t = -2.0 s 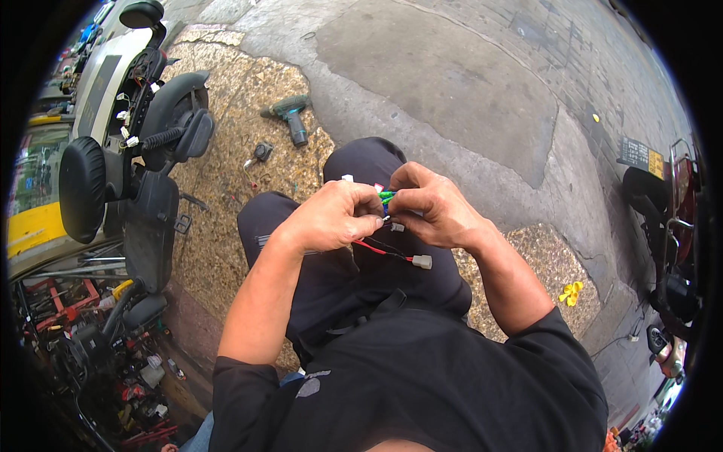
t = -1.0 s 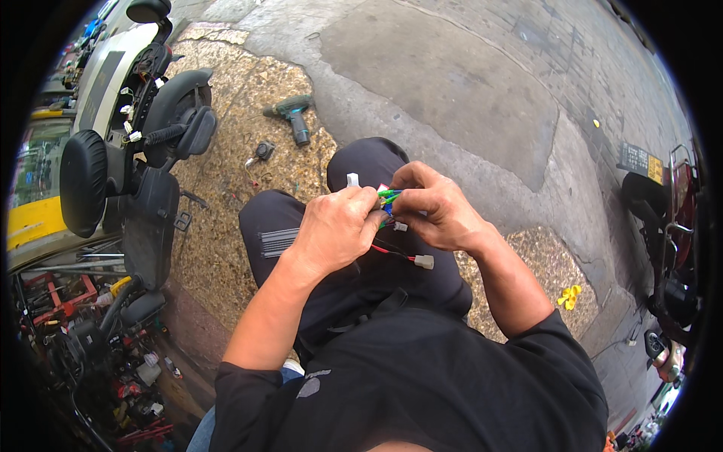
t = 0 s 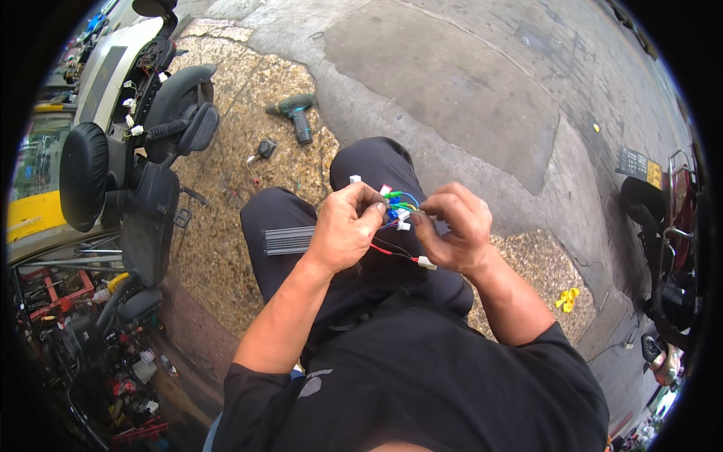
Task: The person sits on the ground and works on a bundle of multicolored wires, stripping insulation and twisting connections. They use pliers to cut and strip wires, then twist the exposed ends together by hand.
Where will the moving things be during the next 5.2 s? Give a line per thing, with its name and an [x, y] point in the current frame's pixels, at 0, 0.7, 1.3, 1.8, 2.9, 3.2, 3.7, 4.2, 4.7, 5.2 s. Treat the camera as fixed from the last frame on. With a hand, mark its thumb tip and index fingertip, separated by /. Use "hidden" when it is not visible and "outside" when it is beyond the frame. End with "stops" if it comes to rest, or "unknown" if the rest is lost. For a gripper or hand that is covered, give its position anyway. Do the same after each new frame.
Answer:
left hand: [382, 205]/[383, 208] [377, 206]/[380, 206] [379, 210]/[381, 210] [378, 204]/[381, 206] [370, 189]/[374, 193] [368, 178]/[371, 181] [378, 172]/[382, 175] [381, 176]/[385, 178] [383, 178]/[388, 181] unknown
right hand: [414, 213]/[423, 206] [388, 221]/[386, 214] [391, 225]/[391, 232] [397, 217]/[395, 220] [392, 210]/[393, 203] [391, 190]/[390, 188] [394, 189]/[394, 186] [400, 191]/[395, 183] [402, 191]/[399, 183] [407, 193]/[403, 186]

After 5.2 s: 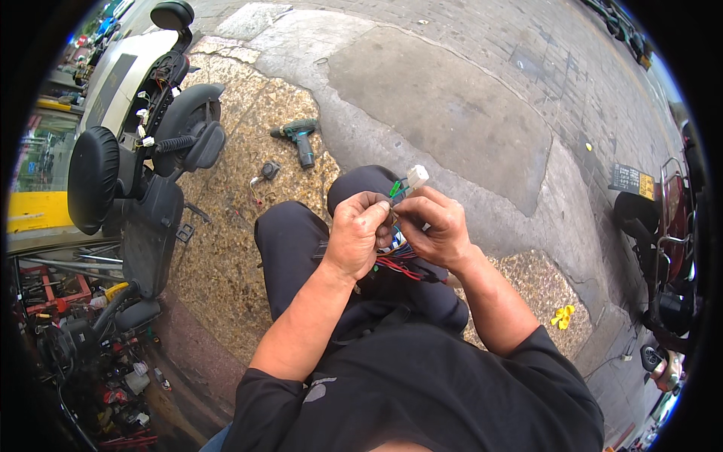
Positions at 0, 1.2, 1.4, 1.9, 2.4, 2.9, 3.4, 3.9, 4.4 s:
multicolored wire bundle with controller box: [393, 242] [405, 256] [406, 257] [406, 256] [407, 256] [406, 258] [404, 257] [405, 260] [407, 265]
right hand: [404, 214]/[400, 207] [416, 221]/[416, 229] [419, 221]/[418, 229] [415, 214]/[412, 221] [417, 215]/[413, 222] [413, 212]/[410, 220] [410, 224]/[407, 215] [412, 217]/[410, 222] [413, 221]/[408, 226]

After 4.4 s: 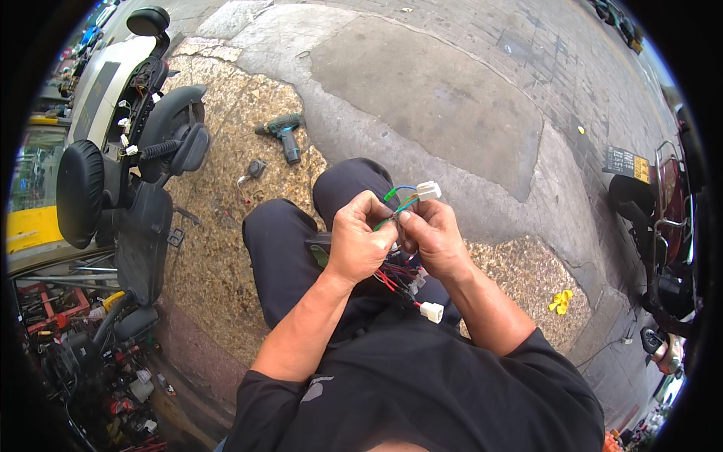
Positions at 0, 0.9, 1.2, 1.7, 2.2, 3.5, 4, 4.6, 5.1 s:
left hand: [396, 220]/[387, 222] [391, 223]/[390, 221] [392, 219]/[391, 219] [396, 217]/[390, 218] [399, 222]/[392, 222] [396, 218]/[397, 216] [393, 220]/[394, 211] [392, 223]/[397, 223] [398, 218]/[402, 230]
right hand: [400, 214]/[395, 220] [403, 217]/[401, 222] [403, 218]/[401, 223] [425, 217]/[411, 205] [414, 223]/[417, 219] [410, 227]/[411, 223] [411, 226]/[410, 220] stops

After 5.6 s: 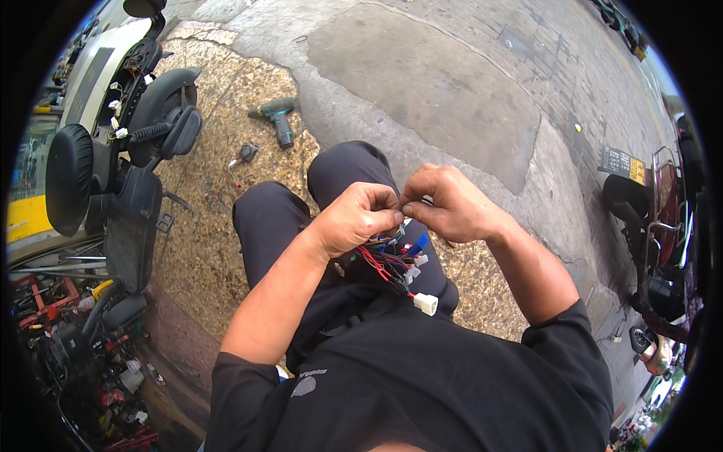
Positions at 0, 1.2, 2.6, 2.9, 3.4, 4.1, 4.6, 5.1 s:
multicolored wire bundle with controller box: [389, 250] [401, 252] [373, 239] [374, 239] [383, 241] [389, 239] [382, 238] [391, 242]
left hand: [402, 218]/[399, 220] [385, 220]/[387, 220] [370, 192]/[371, 192] [371, 196]/[372, 193] [370, 192]/[368, 188] [373, 199]/[372, 193] [368, 202]/[368, 196] [375, 202]/[373, 200]
right hand: [410, 212]/[406, 205] [400, 213]/[408, 216] [381, 199]/[381, 189] [383, 193]/[385, 192] [383, 195]/[384, 189] [383, 194]/[384, 190] [377, 196]/[381, 196] [382, 199]/[389, 205]

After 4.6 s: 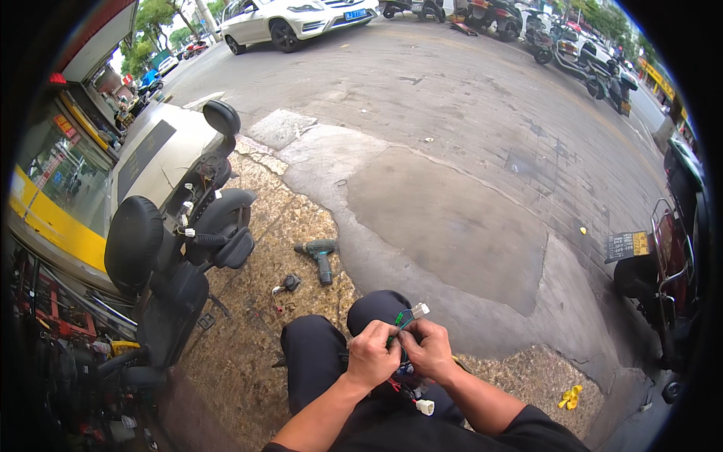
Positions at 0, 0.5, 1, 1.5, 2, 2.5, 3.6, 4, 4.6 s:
left hand: [394, 337]/[394, 332] [399, 337]/[398, 336] [402, 341]/[411, 332] [405, 336]/[411, 343] [403, 338]/[411, 342] [402, 336]/[403, 339] [398, 341]/[398, 344] [392, 332]/[391, 333] [395, 331]/[392, 333]

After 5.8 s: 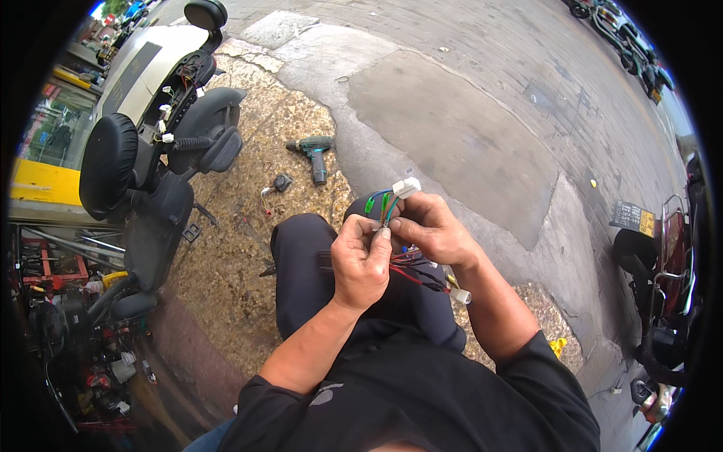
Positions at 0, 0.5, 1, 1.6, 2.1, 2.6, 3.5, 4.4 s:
left hand: [385, 230]/[381, 236] [390, 228]/[386, 232] [397, 232]/[394, 234] [393, 233]/[402, 229] [386, 225]/[392, 226] [384, 223]/[387, 225] [390, 221]/[390, 224] [395, 231]/[394, 229]
right hand: [390, 223]/[389, 227] [399, 225]/[399, 226] [404, 228]/[405, 226] [408, 224]/[407, 226] [402, 225]/[400, 227] [398, 227]/[393, 227] [401, 225]/[403, 223] [402, 229]/[406, 234]

